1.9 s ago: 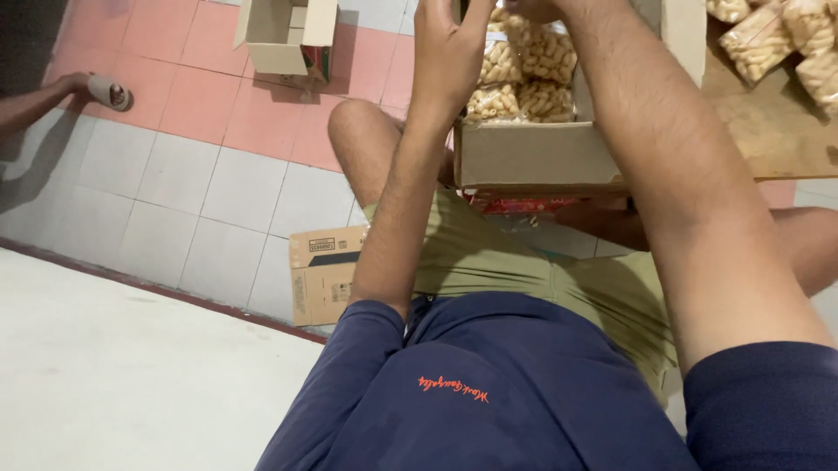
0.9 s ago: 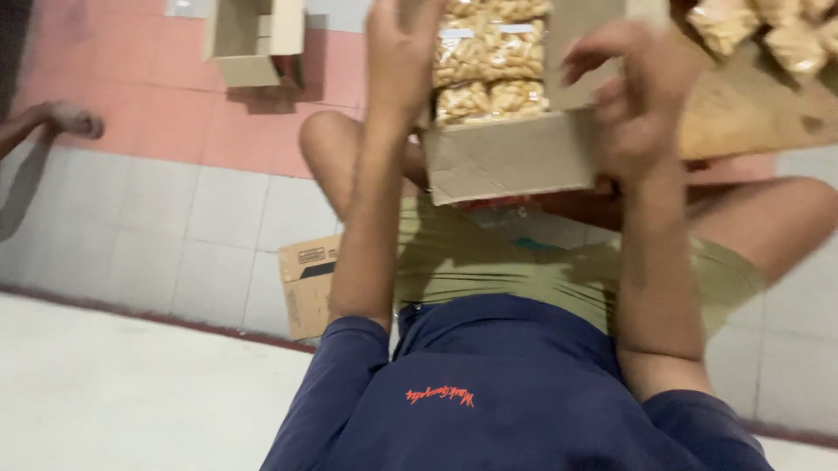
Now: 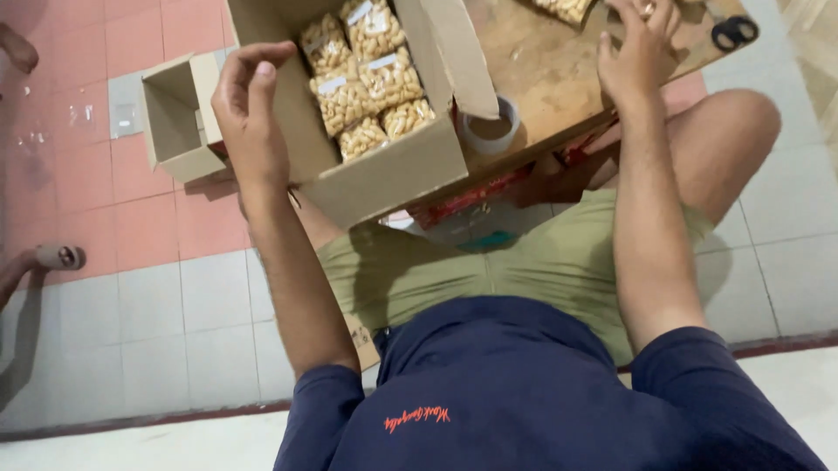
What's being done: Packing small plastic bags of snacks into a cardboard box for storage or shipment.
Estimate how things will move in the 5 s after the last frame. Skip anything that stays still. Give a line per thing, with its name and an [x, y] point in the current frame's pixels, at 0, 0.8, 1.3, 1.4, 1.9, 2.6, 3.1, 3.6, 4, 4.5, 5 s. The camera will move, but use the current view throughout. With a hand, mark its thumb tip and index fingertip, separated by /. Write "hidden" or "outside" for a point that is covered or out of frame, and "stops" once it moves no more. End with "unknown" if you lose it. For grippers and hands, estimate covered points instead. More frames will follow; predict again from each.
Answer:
clear labeled snack bag: hidden [590, 13] [365, 54] [344, 45] [343, 73] [344, 83] [355, 89] [354, 84] [358, 90] [355, 86] [343, 87]
left hand: [268, 64]/[285, 52] [277, 63]/[297, 54] [355, 96]/[341, 39] [324, 78]/[324, 36] [303, 74]/[301, 30] [330, 87]/[325, 68] [348, 93]/[329, 67] [342, 85]/[319, 57] [338, 85]/[329, 101] [331, 82]/[328, 72] [319, 77]/[318, 65]
right hand: [606, 28]/[610, 4] outside outside outside [370, 42]/[360, 21] [353, 60]/[359, 65] [364, 47]/[370, 55] [363, 46]/[357, 28] [369, 52]/[363, 40] [355, 60]/[357, 42] [368, 68]/[361, 23]

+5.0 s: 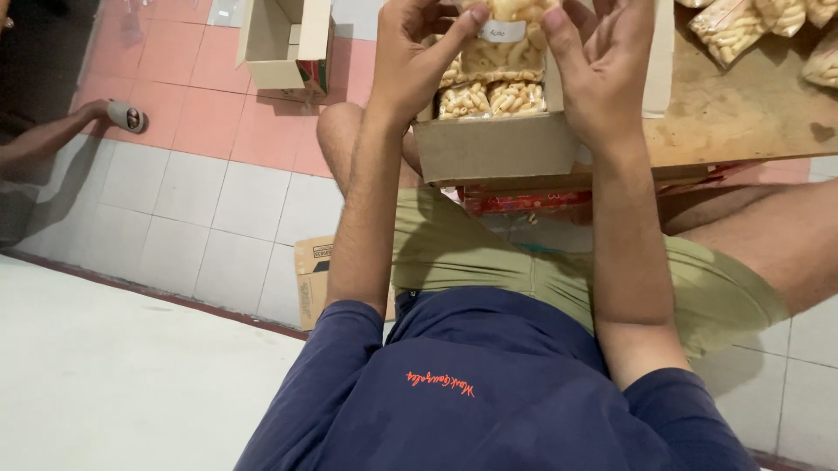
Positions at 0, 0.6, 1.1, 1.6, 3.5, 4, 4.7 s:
large open cardboard box: [505, 92] [505, 92] [505, 92] [505, 92] [482, 1] outside outside
clear labeled snack bag: [504, 31] [512, 19] [510, 22] [504, 29] hidden [512, 89] [517, 79]
left hand: [482, 13]/[484, 2] [493, 23]/[491, 2] [487, 27]/outside [485, 30]/outside [488, 99]/[466, 103] [475, 79]/[470, 101] [486, 101]/[469, 101]
right hand: [544, 20]/outside [517, 23]/[524, 1] [508, 38]/outside [482, 60]/outside unknown

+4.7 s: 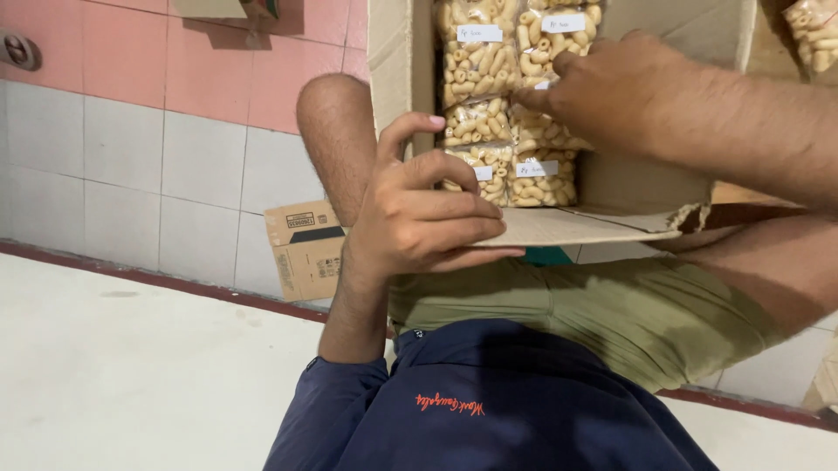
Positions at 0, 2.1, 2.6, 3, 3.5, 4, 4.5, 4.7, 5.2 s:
large open cardboard box: [550, 131] [604, 327] stops
clear labeled snack bag: [545, 115] [632, 309] stops
clear labeled snack bag: hidden [823, 48] [712, 197] [658, 186] [658, 207] [650, 223] [643, 229] [641, 230] [653, 208]
left hand: [526, 247]/[499, 227] [587, 200]/[571, 178] [636, 233]/[649, 157] [629, 202]/[648, 151] [637, 224]/[631, 183] [629, 218]/[631, 170] [635, 226]/[629, 183] [635, 227]/[626, 185] [637, 219]/[631, 183]
right hand: [581, 112]/[499, 83] [787, 60]/outside unknown

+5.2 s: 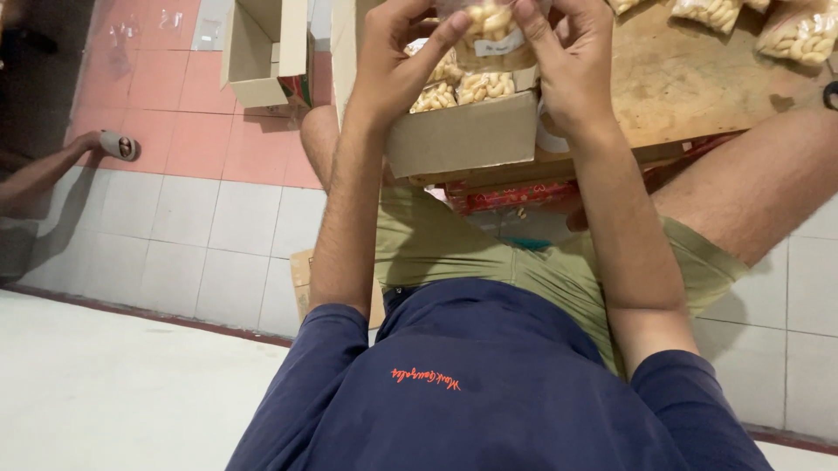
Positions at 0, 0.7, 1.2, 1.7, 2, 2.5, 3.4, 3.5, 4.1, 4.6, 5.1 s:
clear labeled snack bag: [491, 33] [476, 50] [483, 38] [485, 41] [485, 36] [497, 28] [497, 18] [494, 16] [493, 16] [476, 18] [487, 33]
left hand: [465, 19]/[469, 14] [464, 17]/[463, 21] [470, 27]/[472, 3] [467, 36]/[471, 11] [464, 34]/[471, 12] [483, 92]/outside [486, 61]/outside [482, 50]/outside [484, 52]/outside [468, 34]/outside [469, 25]/[469, 8]
right hand: [518, 5]/[514, 2] [491, 22]/outside [487, 38]/outside [454, 91]/outside [452, 63]/outside [468, 56]/[496, 10] [471, 42]/outside [468, 36]/outside [504, 22]/outside [509, 32]/outside [507, 33]/outside

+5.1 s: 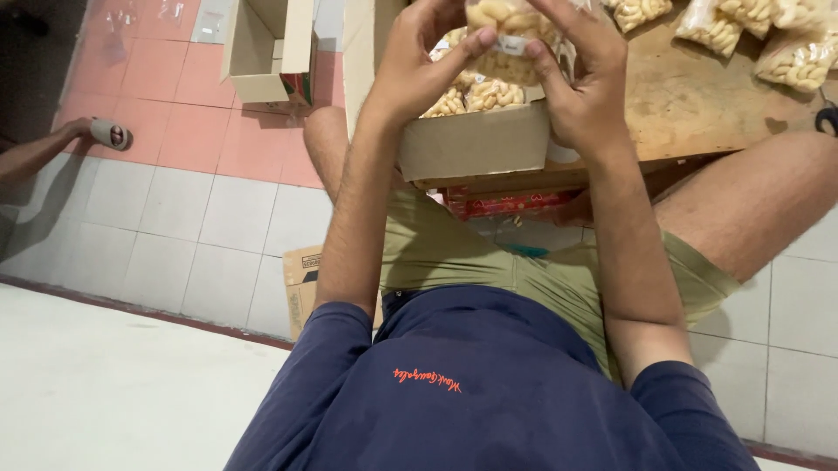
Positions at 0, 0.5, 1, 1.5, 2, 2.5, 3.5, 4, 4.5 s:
large open cardboard box: [465, 79] [465, 79] [465, 79] [465, 79] [460, 69] [455, 47] [461, 57] [460, 51] [463, 73]
clear labeled snack bag: [513, 37] [501, 44] [508, 36] [521, 26] [476, 75] [445, 108] [432, 95] [440, 89] [440, 89]
left hand: [492, 29]/[491, 12] [479, 18]/[488, 18] [479, 31]/[482, 3] [510, 58]/[493, 4] [463, 125]/[441, 98] [441, 90]/[435, 105] [451, 110]/[432, 111] [468, 121]/[435, 110] [541, 133]/[514, 93]
right hand: [527, 39]/outside [478, 80]/outside [491, 55]/[519, 8] [506, 42]/[529, 4] unknown

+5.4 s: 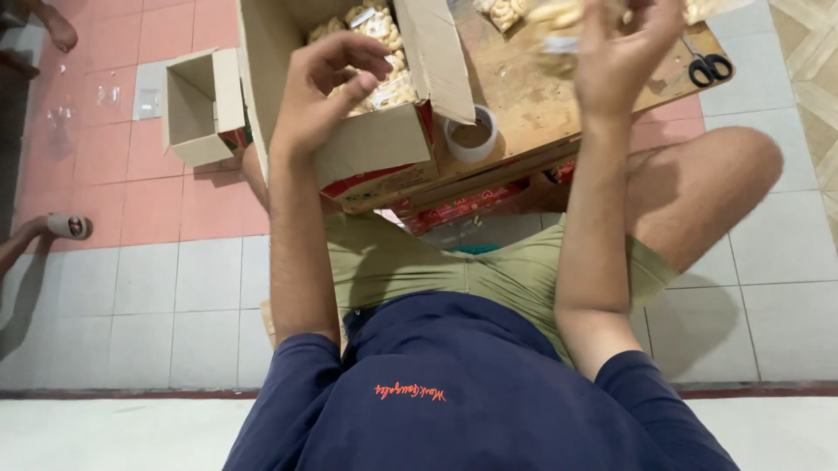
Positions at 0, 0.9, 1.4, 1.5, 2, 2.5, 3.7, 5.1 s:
clear labeled snack bag: [566, 31] [367, 59] [375, 71] [379, 70] [381, 68] [384, 74] [376, 82] [389, 76]
left hand: [379, 78]/[387, 55] [331, 46]/[321, 35] [345, 55]/[336, 42] [357, 62]/[346, 38] [362, 62]/[352, 41] [369, 68]/[357, 48] [327, 47]/[348, 69] [362, 93]/[375, 52]
right hand: outside [382, 42]/outside [395, 40]/[396, 37] [397, 39]/[397, 35] [390, 51]/[403, 21] [386, 53]/[400, 34] [381, 115]/[378, 43] [401, 106]/[403, 37]

